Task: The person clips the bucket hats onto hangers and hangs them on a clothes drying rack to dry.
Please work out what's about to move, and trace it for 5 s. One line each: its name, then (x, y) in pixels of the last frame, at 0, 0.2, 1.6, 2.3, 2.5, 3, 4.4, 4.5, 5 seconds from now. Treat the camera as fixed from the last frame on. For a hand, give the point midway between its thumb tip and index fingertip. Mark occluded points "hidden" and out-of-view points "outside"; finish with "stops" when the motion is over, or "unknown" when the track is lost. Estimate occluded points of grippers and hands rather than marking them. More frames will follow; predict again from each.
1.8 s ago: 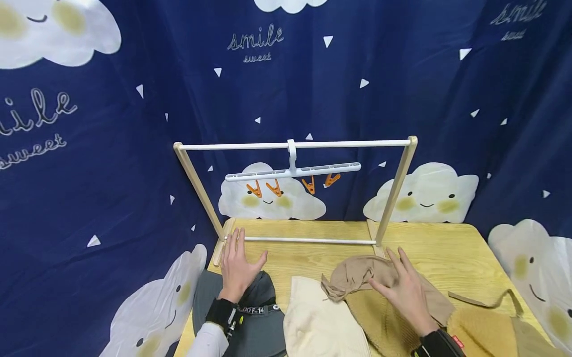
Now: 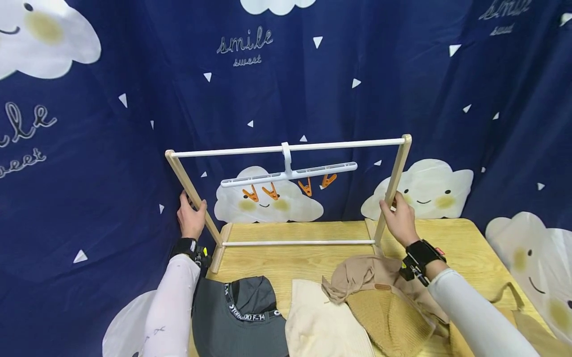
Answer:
wooden drying rack with white bars: (288, 148) (288, 148) (304, 147) (316, 145) (322, 145) (333, 144) (346, 143) stops
pale blue hanger with orange clips: (289, 175) (291, 175) (302, 174) (315, 173) (319, 172) (330, 172) (343, 171) stops
left hand: (200, 195) (203, 196) (212, 198) (221, 198) (225, 197) (232, 196) (245, 200) (246, 202) (241, 213)
right hand: (387, 197) (388, 198) (399, 197) (412, 197) (417, 196) (426, 195) (439, 194) (439, 196) (438, 201)

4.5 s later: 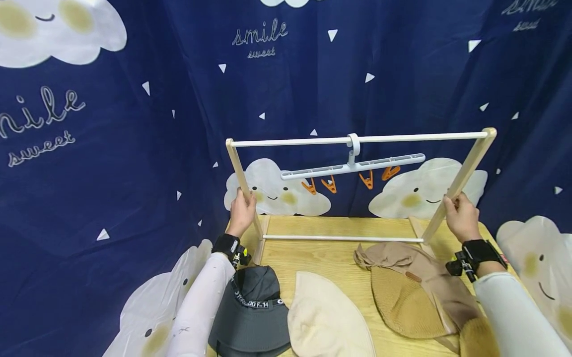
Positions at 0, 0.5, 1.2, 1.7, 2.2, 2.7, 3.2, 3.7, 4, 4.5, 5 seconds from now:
left hand: (255, 194) (250, 204) (269, 255) (279, 291) (286, 318) (285, 325) (286, 325) (286, 325) (288, 330) (286, 335) (286, 342)
right hand: (450, 196) (448, 201) (380, 203) (336, 200) (318, 192) (310, 184) (308, 172) (300, 173) (298, 174) stops

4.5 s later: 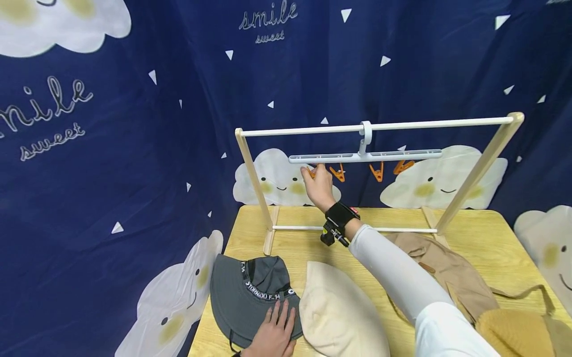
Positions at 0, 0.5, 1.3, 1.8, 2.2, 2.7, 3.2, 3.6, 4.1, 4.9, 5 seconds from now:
pale blue hanger with orange clips: (362, 157) (364, 157) (358, 156) (356, 153) stops
dark gray bucket hat with lettered band: (254, 297) (254, 297) (255, 293) (254, 290) (252, 285) (251, 274) (267, 253) (272, 239) (270, 235) (293, 253) (299, 256)
left hand: (298, 325) (297, 332) (285, 325) (278, 315) (274, 314) (269, 291) (262, 258) (265, 237) (251, 212) (261, 210) (267, 212)
right hand: (308, 169) (308, 168) (308, 173) (309, 175) (313, 181) stops

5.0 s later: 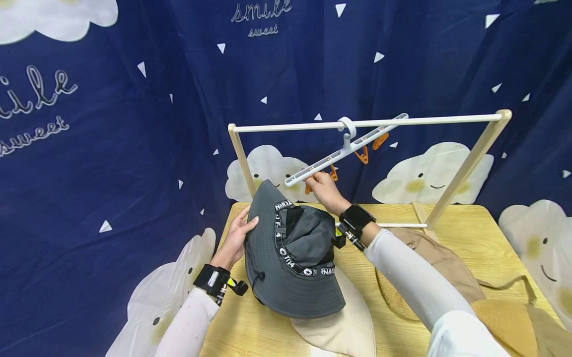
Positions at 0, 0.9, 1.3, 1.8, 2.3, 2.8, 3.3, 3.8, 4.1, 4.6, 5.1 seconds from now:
dark gray bucket hat with lettered band: (293, 253) (313, 261) (312, 258) (316, 255) (319, 258) (320, 248) (316, 248) (315, 247) (316, 248) (333, 254) (333, 254)
left hand: (261, 209) (289, 212) (289, 211) (291, 209) (292, 212) (297, 211) (297, 209) (294, 208) (292, 207) (288, 203) (287, 201)
right hand: (306, 177) (304, 177) (303, 177) (302, 177) (300, 178) (303, 179) (306, 182) (302, 182) (302, 183) (315, 180) (344, 188)

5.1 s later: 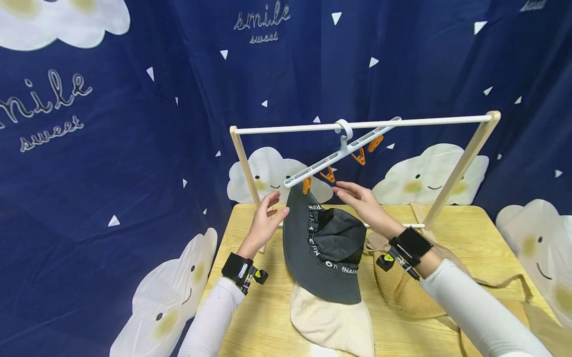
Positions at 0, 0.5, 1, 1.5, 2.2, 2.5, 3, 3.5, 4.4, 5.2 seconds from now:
cream bucket hat: (333, 321) (333, 321) (333, 321) (333, 321) (334, 322) (334, 320) (336, 316) (345, 316) (393, 302) (411, 284)
left hand: (286, 200) (302, 197) (323, 187) (328, 175) (340, 165) (340, 165) (336, 164) stops
right hand: (341, 187) (376, 208) (390, 243) (382, 276) (368, 321) (367, 326) (366, 317) (376, 314) (420, 282) (440, 263)

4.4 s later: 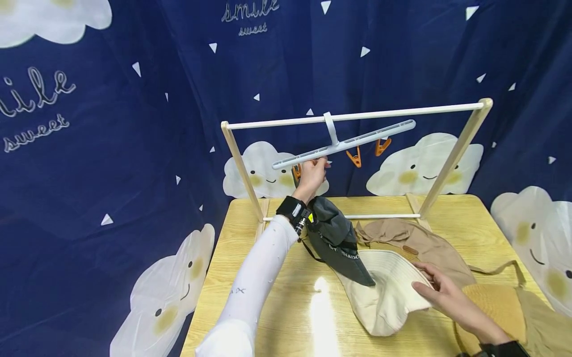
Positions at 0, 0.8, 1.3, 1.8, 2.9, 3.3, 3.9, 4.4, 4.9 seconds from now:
cream bucket hat: (384, 292) (400, 274) (397, 259) (384, 235) (352, 219) (343, 216) (339, 215) (339, 215) hidden
right hand: (413, 272) (432, 252) (422, 229) (403, 209) (365, 193) (352, 190) (342, 187) (340, 184) (336, 186)

